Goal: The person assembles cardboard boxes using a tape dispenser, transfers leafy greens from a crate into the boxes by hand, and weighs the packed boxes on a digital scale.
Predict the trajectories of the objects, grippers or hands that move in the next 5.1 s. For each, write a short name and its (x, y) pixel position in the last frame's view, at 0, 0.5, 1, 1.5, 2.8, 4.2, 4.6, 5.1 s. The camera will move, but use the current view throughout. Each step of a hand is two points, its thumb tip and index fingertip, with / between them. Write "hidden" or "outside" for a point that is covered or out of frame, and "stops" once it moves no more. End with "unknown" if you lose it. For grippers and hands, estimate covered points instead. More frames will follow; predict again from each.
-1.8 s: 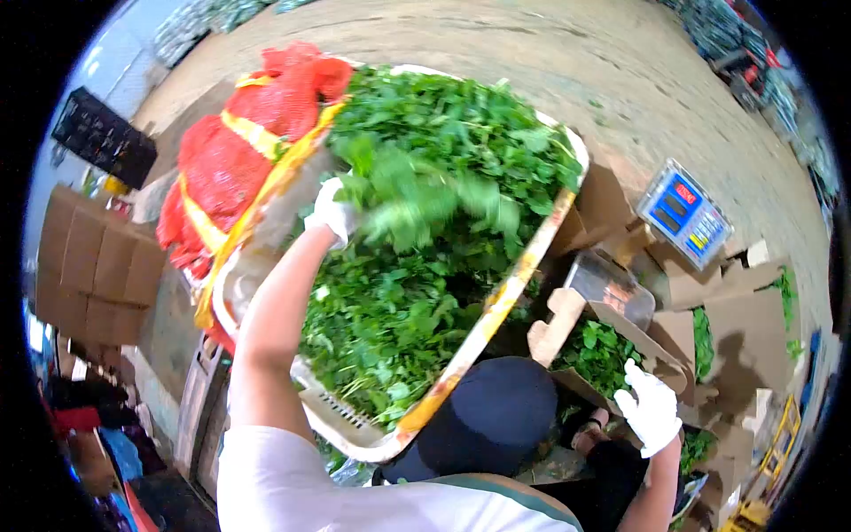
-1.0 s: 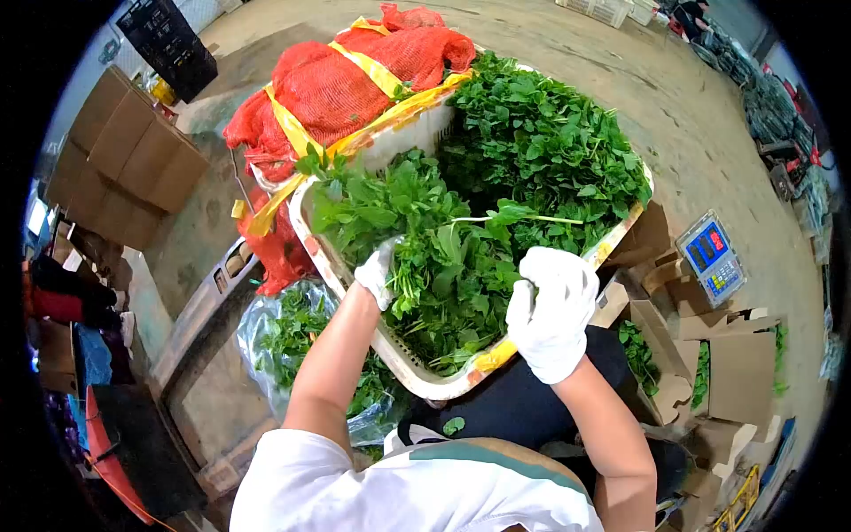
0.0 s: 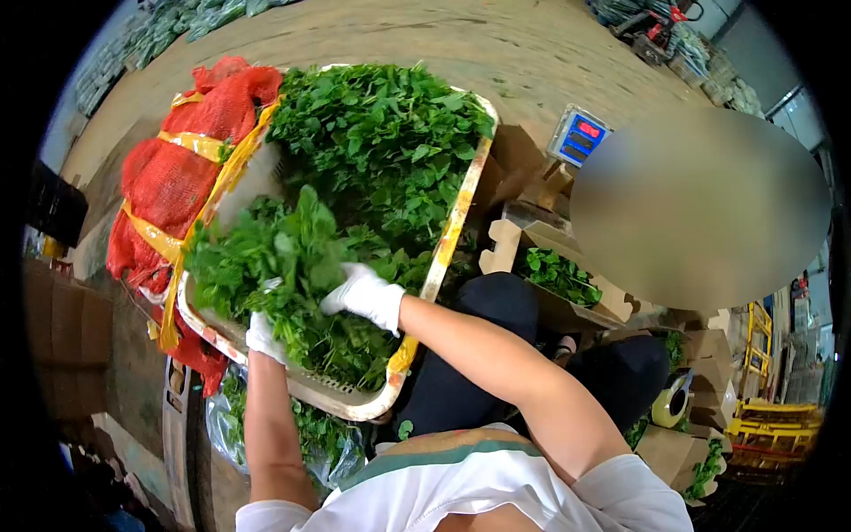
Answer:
bunch of leafy greens: (273, 259) (311, 242) (418, 174) (581, 150) (538, 268) (567, 256) (618, 228) (663, 213)
long-stemmed leafy sprig: (316, 239) (331, 194) (357, 132) (488, 142) (407, 168) (409, 169) (462, 164) (580, 216)
left hand: (268, 280)/(287, 271) (343, 300)/(340, 279) (390, 299)/(364, 235) (505, 156)/(507, 138) (390, 154)/(398, 156) (392, 158)/(399, 159) (457, 155)/(463, 155) (600, 230)/(595, 218)
right hand: (323, 306)/(334, 265) (322, 286)/(315, 250) (422, 194)/(400, 183) (587, 175)/(578, 148) (560, 283)/(559, 251) (600, 279)/(600, 251) (636, 266)/(637, 246) (670, 272)/(676, 244)

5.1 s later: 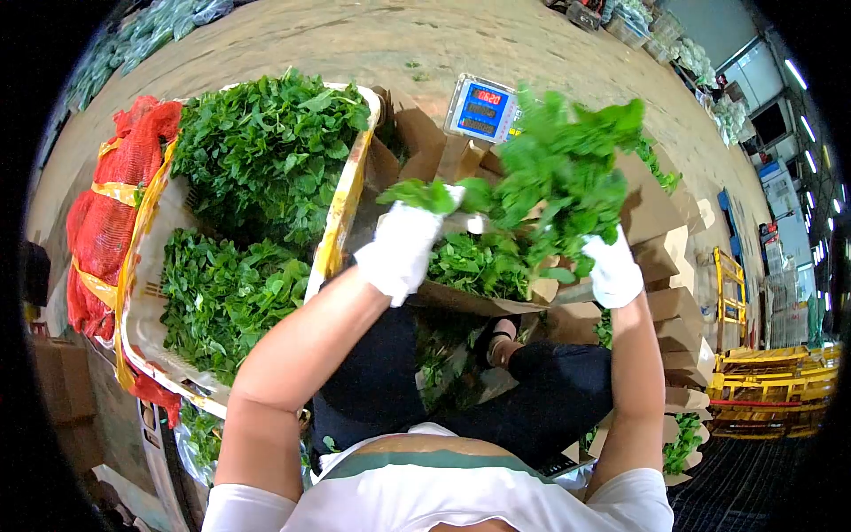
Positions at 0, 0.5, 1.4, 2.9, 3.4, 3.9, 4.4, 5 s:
bunch of leafy greens: (565, 173) (509, 174) (713, 293) (655, 191) (678, 206) (692, 215) (701, 220) (700, 220)
long-stemmed leafy sprig: (439, 197) (476, 194) hidden hidden hidden hidden hidden hidden
left hand: (463, 209)/(463, 196) (496, 203)/(509, 202) (493, 205)/(499, 202) (451, 170)/(451, 169) (447, 171)/(445, 171) (445, 172)/(442, 173) (446, 173)/(443, 174) (452, 185)/(453, 184)
right hand: (583, 243)/(589, 207) (535, 239)/(528, 220) (689, 303)/(687, 288) (626, 226)/(630, 224) (621, 239)/(623, 239) (617, 242)/(620, 244) (629, 225)/(632, 230) (700, 227)/(703, 234)

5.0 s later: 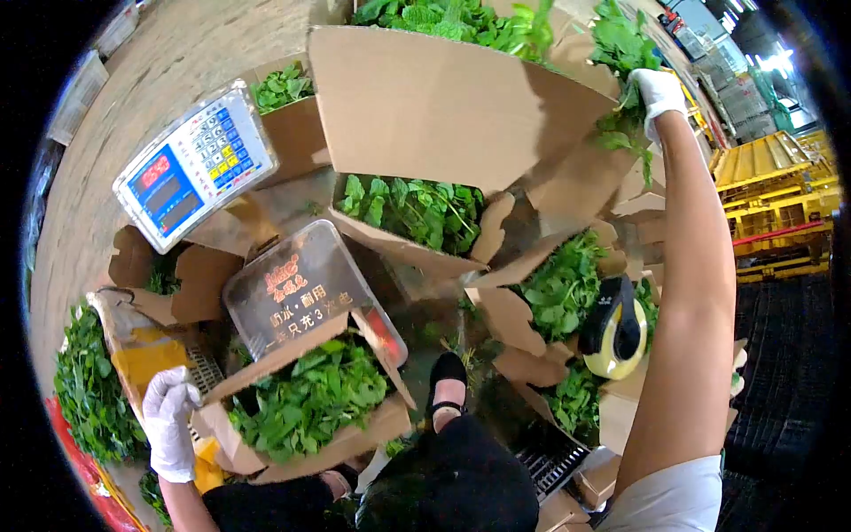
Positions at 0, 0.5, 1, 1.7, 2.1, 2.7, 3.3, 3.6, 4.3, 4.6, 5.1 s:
open cardboard box: (308, 399) (308, 399) (305, 397) (290, 398) (249, 450) hidden (126, 138) (144, 127) (161, 149) (158, 161) (158, 161)
open cardboard box: (592, 166) (702, 89) (704, 202) (674, 231) (678, 247) (638, 270) (626, 287) (617, 269) (624, 280) (649, 297) (459, 373)
bunch of leafy greens: (622, 60) hidden hidden hidden hidden (801, 248) (779, 258) (763, 241) (765, 242) (804, 253) hidden
left hand: (181, 389)/(183, 377) (306, 501)/(289, 475) (289, 445)/(273, 416) (276, 465)/(281, 454) (175, 494)/(180, 476) unknown

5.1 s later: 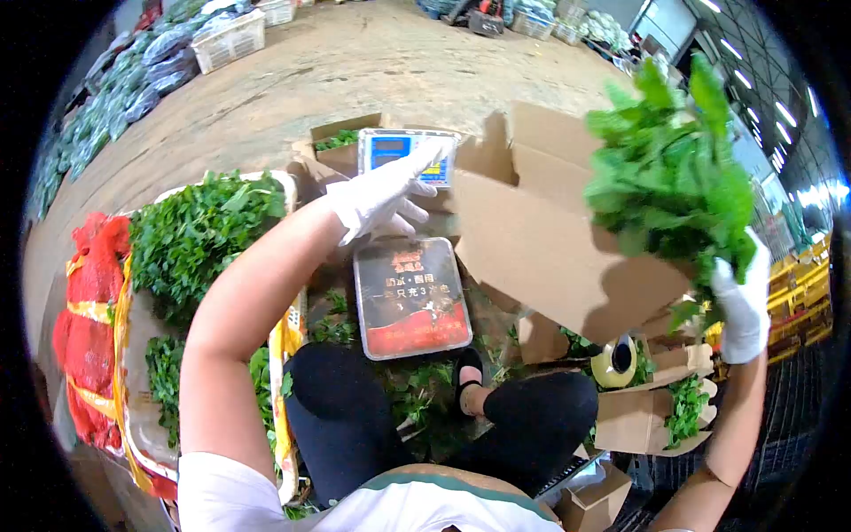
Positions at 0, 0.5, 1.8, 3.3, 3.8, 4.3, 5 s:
open cardboard box: (558, 233) (418, 273) (422, 299) stops
bunch of leafy greens: (672, 180) (472, 249) (424, 308) stops
small handful of leafy greens: hidden hidden hidden hidden hidden (179, 295) (410, 193)
left hand: (438, 145)/(435, 165) (347, 282)/(348, 279) (194, 333)/(198, 331) (228, 353)/(229, 355) (227, 347)/(227, 349) (181, 308)/(181, 294) (405, 217)/(418, 215)
right hand: (715, 263)/(729, 226) (509, 282)/(512, 252) (427, 310)/(411, 290) (431, 303)/(424, 291) (443, 306)/(430, 293) (426, 305)/(414, 289) (404, 244)/(406, 199)

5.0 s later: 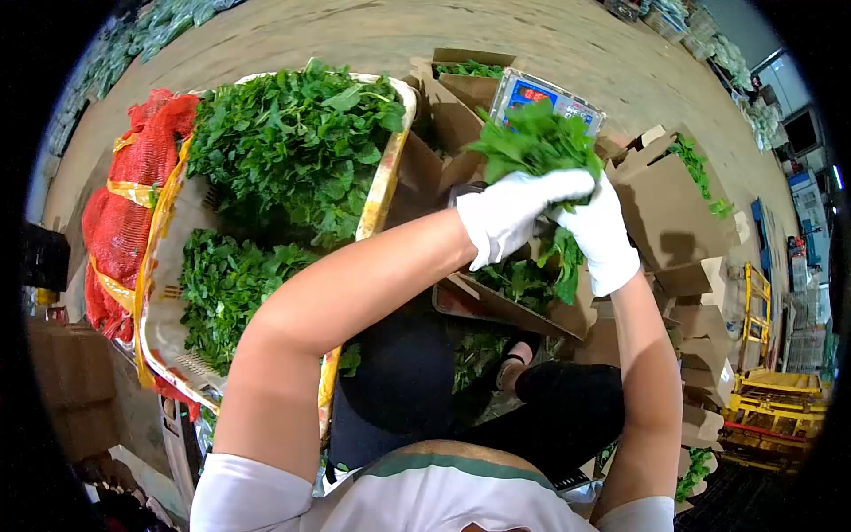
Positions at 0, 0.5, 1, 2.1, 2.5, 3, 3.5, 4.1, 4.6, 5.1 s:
small handful of leafy greens: (539, 153) (520, 276) stops
left hand: (584, 200)/(588, 199) (287, 212)/(290, 211) (292, 276)/(287, 274) (415, 265)/(417, 242) (372, 239)/(365, 202) (367, 233)/(366, 200) (357, 233)/(355, 197) (376, 237)/(360, 205) (210, 337)/(207, 332) (306, 379)/(299, 366)
right hand: (550, 220)/(564, 168) (549, 294)/(549, 246) (544, 286)/(538, 250) (560, 304)/(560, 274) (563, 304)/(561, 277) (582, 272)/(585, 251) (588, 282)/(589, 247) (529, 246)/(534, 223) (565, 255)/(568, 229) (559, 264)/(557, 238)

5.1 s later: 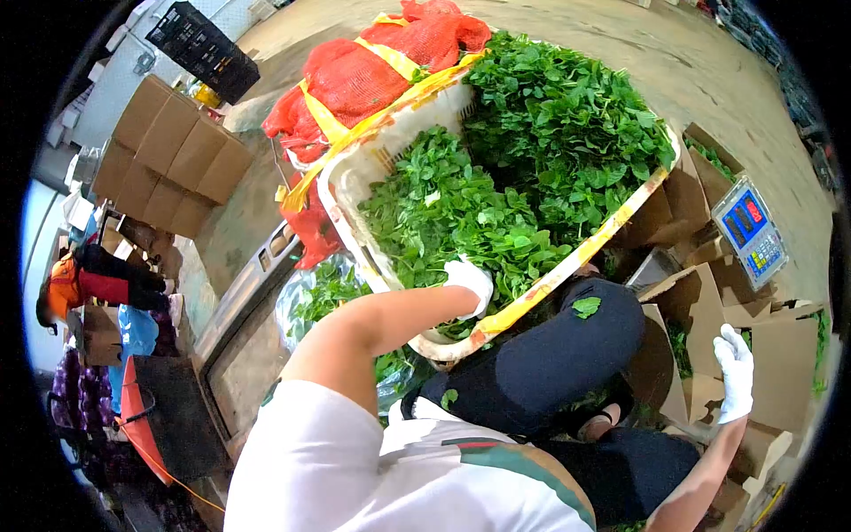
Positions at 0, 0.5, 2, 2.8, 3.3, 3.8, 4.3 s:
bunch of leafy greens: (485, 253) (484, 252) (482, 251) (476, 214) (372, 179) (504, 160) (574, 141)
left hand: (469, 307)/(469, 293) (462, 307)/(463, 285) (443, 291)/(446, 259) (440, 254)/(442, 245) (368, 202)/(384, 195) (487, 274)/(484, 236) (363, 207)/(357, 166)
right hand: (720, 348)/(726, 328) (714, 355)/(718, 336) (705, 342)/(709, 322) (702, 353)/(707, 332) (486, 297)/(507, 238) (472, 237)/(473, 225) (572, 172)/(567, 164)

